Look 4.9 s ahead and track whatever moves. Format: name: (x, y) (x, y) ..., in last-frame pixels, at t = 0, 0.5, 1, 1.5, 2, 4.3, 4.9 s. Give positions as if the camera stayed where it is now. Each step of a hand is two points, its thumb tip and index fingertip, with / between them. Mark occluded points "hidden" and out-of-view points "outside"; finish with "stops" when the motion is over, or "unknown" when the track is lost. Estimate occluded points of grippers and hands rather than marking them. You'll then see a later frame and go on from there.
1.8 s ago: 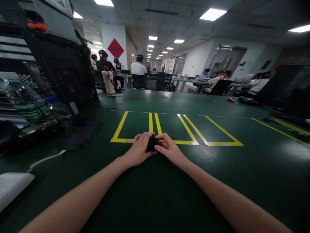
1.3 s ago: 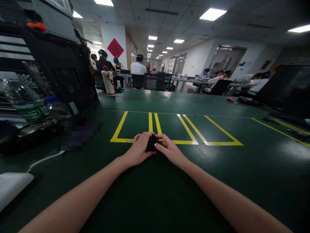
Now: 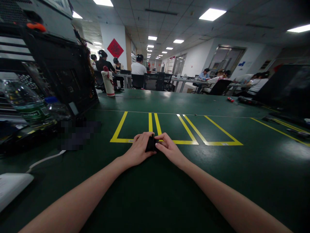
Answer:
black computer mouse: (151, 144) (151, 144) (151, 143) (151, 143) (151, 142) (65, 225) (154, 148)
left hand: (155, 152)/(156, 135) (155, 152)/(156, 135) (155, 152)/(156, 135) (155, 151)/(156, 135) (155, 151)/(154, 134) (78, 231)/(76, 194) (160, 160)/(159, 139)
right hand: (156, 145)/(155, 140) (156, 146)/(154, 138) (157, 145)/(154, 137) (157, 146)/(154, 136) (157, 146)/(154, 139) outside/(71, 204) (159, 151)/(156, 144)

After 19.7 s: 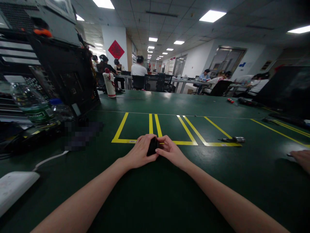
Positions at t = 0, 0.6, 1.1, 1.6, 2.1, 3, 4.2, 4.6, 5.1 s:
black computer mouse: (153, 146) (152, 146) (151, 152) stops
left hand: (157, 154)/(159, 138) (157, 155)/(159, 138) (156, 161)/(158, 142) stops

